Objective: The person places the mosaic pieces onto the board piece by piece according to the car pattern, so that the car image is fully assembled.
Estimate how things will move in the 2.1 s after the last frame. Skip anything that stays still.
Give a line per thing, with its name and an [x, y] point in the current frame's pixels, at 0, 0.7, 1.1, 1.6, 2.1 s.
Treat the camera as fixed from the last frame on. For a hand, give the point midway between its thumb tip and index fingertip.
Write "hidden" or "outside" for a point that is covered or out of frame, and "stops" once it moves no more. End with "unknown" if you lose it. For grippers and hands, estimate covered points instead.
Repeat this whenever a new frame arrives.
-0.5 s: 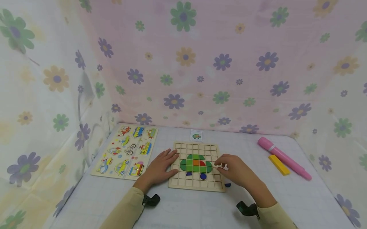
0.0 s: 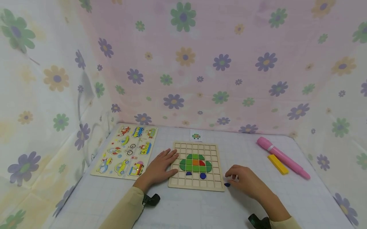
dark blue semicircle mosaic piece: [227, 184] [226, 184] [227, 178] [213, 172] [194, 173]
right hand: [230, 182] [230, 187] [230, 182] [216, 176] [197, 176]

